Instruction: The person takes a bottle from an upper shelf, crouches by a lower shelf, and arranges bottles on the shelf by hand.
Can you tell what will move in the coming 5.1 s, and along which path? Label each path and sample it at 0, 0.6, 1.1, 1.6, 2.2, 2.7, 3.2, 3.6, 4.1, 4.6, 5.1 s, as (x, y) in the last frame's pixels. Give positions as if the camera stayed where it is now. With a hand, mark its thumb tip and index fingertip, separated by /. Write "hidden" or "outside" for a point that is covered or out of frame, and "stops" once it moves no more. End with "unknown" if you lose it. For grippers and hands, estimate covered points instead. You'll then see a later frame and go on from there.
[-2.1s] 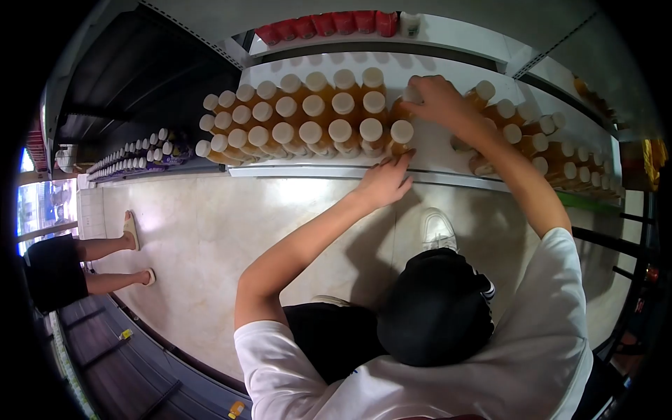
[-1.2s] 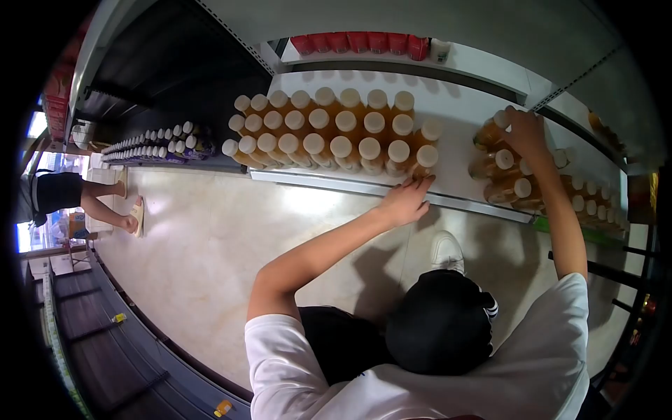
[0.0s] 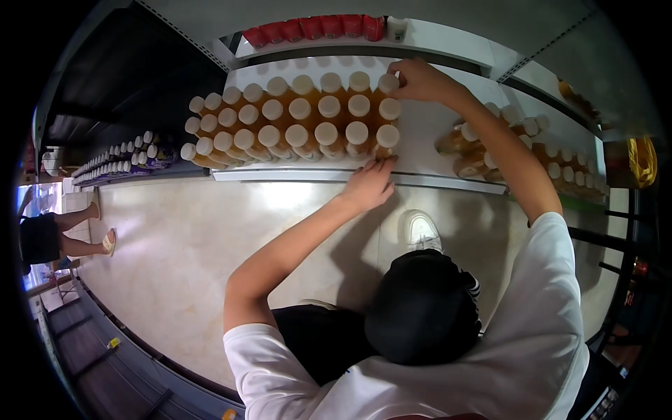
white-capped amber tea bottle: (454, 140) (450, 138) (400, 152) (404, 149) (409, 150) stops
white-capped amber tea bottle: (475, 165) (475, 165) hidden hidden (470, 164) (425, 122) (412, 122) stops
white-capped amber tea bottle: hidden hidden hidden hidden (476, 143) (476, 143) (476, 143) (478, 141) (429, 94) (412, 95) (412, 97)
right hand: (391, 95)/(392, 80) (461, 139)/(468, 124) (420, 156)/(419, 137) (421, 152)/(420, 130) (473, 168)/(478, 149) (421, 124)/(437, 111) (430, 120)/(440, 109) (481, 147)/(488, 132) (427, 94)/(434, 80) (410, 100)/(410, 87) (477, 119)/(481, 103)

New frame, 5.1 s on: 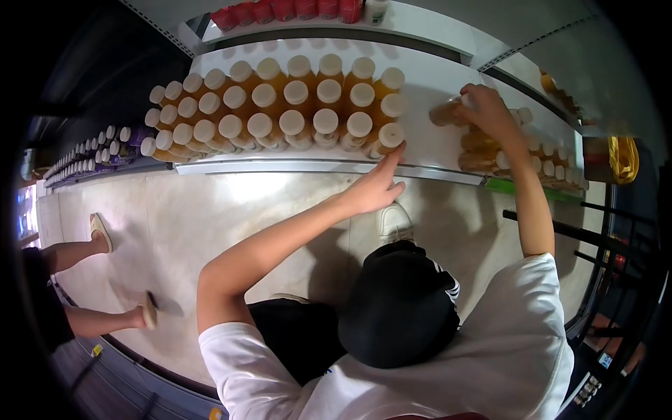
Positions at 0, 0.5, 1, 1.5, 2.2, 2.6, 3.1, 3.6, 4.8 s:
white-capped amber tea bottle: (453, 110) (418, 98) (415, 95) (415, 87) stops
white-capped amber tea bottle: hidden hidden hidden (481, 140) (422, 125) (415, 112) stops
white-capped amber tea bottle: (483, 161) (483, 161) (483, 161) (483, 161) (483, 161) (483, 161) (483, 164) (436, 163) (415, 144)
white-capped yellow drink bottle: hidden hidden hidden hidden (491, 141) (491, 141) (491, 141) (491, 141) (476, 140)
left hand: (403, 185)/(401, 142) (402, 186)/(401, 143) (400, 185)/(400, 143) (399, 185)/(401, 143) (395, 185)/(397, 149) (395, 184)/(396, 148) (395, 188)/(396, 154) (394, 200)/(410, 180) (421, 204)/(426, 184)
right hand: (458, 109)/(462, 93) (430, 101)/(419, 83) (427, 98)/(411, 81) (465, 92)/(466, 69) (430, 134)/(426, 113) (421, 124)/(416, 98) (496, 155)/(508, 150) (438, 157)/(456, 149) (483, 136)/(503, 120)

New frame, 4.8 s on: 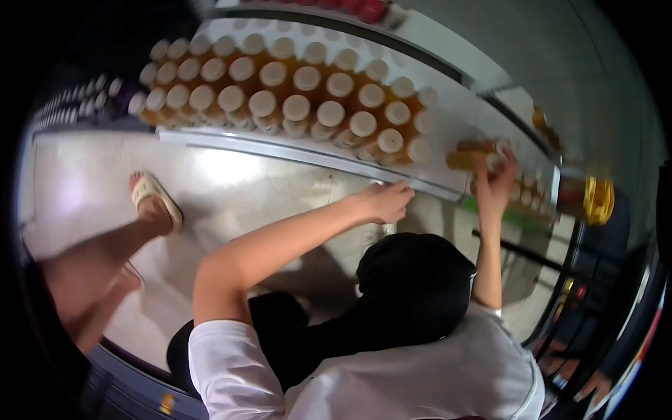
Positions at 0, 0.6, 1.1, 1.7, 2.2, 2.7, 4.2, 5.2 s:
white-capped yellow drink bottle: (470, 161) (453, 149) (447, 121) (443, 108) stops
white-capped amber tea bottle: (481, 147) hidden hidden (482, 148) (465, 154) (443, 139) (441, 131) (441, 131)
white-capped amber tea bottle: hidden hidden hidden hidden hidden (492, 164) (443, 161) (435, 159)
left hand: (403, 211)/(411, 192) (451, 190)/(446, 173) (454, 157)/(440, 131) (450, 157)/(441, 131) (449, 174)/(453, 163) (438, 169)/(435, 152) (437, 189)/(435, 177) (429, 184)/(428, 174)
right hand: (476, 158)/(497, 148) (461, 151)/(472, 143) (445, 123)/(453, 109) (497, 146)/(513, 139) (467, 151)/(479, 150) (439, 140)/(449, 129) (441, 163)/(455, 153) (489, 155)/(501, 158)

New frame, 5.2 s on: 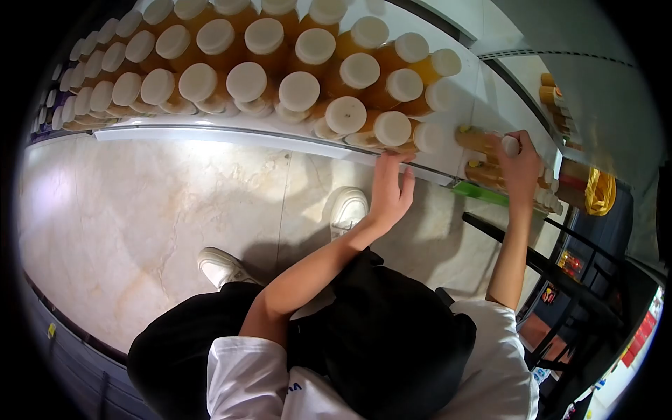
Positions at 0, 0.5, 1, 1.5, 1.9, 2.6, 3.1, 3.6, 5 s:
white-capped amber tea bottle: (487, 142) (448, 162) (449, 151) stops
white-capped amber tea bottle: hidden hidden (510, 159) (494, 160) (464, 130) (456, 118) stops
white-capped amber tea bottle: hidden hidden hidden hidden hidden (510, 180) (507, 178) (496, 120) (463, 87)
left hand: (410, 170)/(410, 158) (426, 184)/(429, 175) (435, 184)/(439, 183) (450, 208)/(456, 184) (460, 200)/(461, 161) (445, 184)/(446, 165) (446, 196)/(454, 178) (485, 192)/(486, 149) (443, 199)/(451, 175)
right hand: (495, 136)/(509, 142) (453, 172)/(454, 149) (512, 169)/(529, 147) (499, 165)/(513, 158) (476, 144)/(476, 115) (526, 145)/(536, 137) (521, 179)/(531, 186) (496, 125)/(507, 116) (514, 144)/(525, 144)

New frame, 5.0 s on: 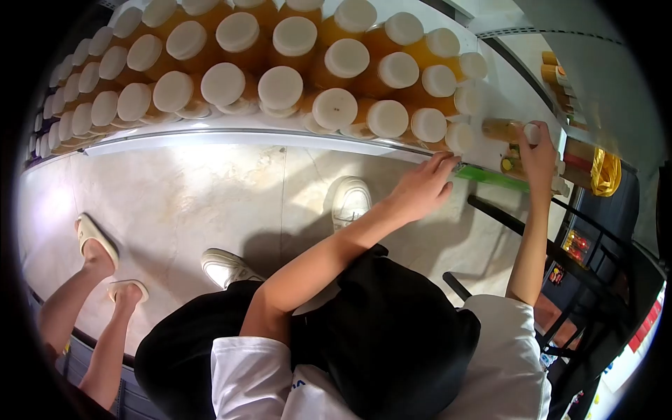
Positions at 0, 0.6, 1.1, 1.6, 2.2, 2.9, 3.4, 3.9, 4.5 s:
white-capped amber tea bottle: (510, 131) (492, 89) (488, 83) stops
white-capped amber tea bottle: hidden hidden hidden (527, 171) (495, 137) (481, 115) stops
white-capped amber tea bottle: hidden hidden hidden (540, 152) (540, 152) (540, 152) (530, 149) (514, 148) (475, 151)
left hand: (447, 187)/(455, 161) (449, 187)/(458, 144) (448, 200)/(457, 159) (444, 207)/(457, 170) (463, 194)/(467, 149) (468, 189)/(471, 140) (461, 191)/(464, 150) (458, 192)/(461, 160) (454, 186)/(452, 157)
right hand: (519, 127)/(531, 127) (485, 94)/(495, 76) (486, 95)/(491, 65) (540, 170)/(552, 170) (500, 137)/(514, 131) (478, 118)/(493, 102) (544, 141)/(561, 148) (520, 150)/(538, 152) (466, 154)/(484, 137)

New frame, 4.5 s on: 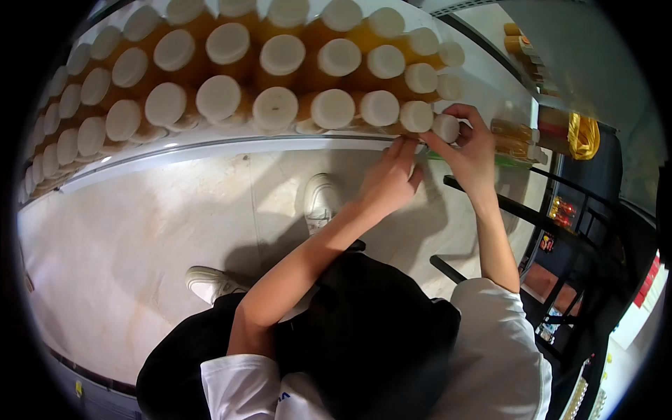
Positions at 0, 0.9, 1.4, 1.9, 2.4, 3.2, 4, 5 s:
white-capped amber tea bottle: (509, 130) (484, 118) (469, 69) (465, 74) stops
white-capped amber tea bottle: hidden hidden hidden (524, 135) (510, 129) (461, 106) stops
white-capped amber tea bottle: hidden hidden hidden (517, 147) (517, 147) (517, 147) (517, 147) (481, 136)
left hand: (421, 168)/(415, 139) (418, 171)/(412, 134) (421, 174)/(412, 137) (422, 171)/(414, 135) (418, 175)/(412, 138) (430, 178)/(425, 136) (426, 196)/(428, 151) (425, 182)/(424, 139)
right hand: (427, 133)/(445, 114) (496, 111)/(508, 112) (459, 62)/(471, 60) (456, 82)/(467, 65) (522, 123)/(534, 128) (448, 105)/(462, 96) (462, 118)/(488, 99) (486, 131)/(496, 133)

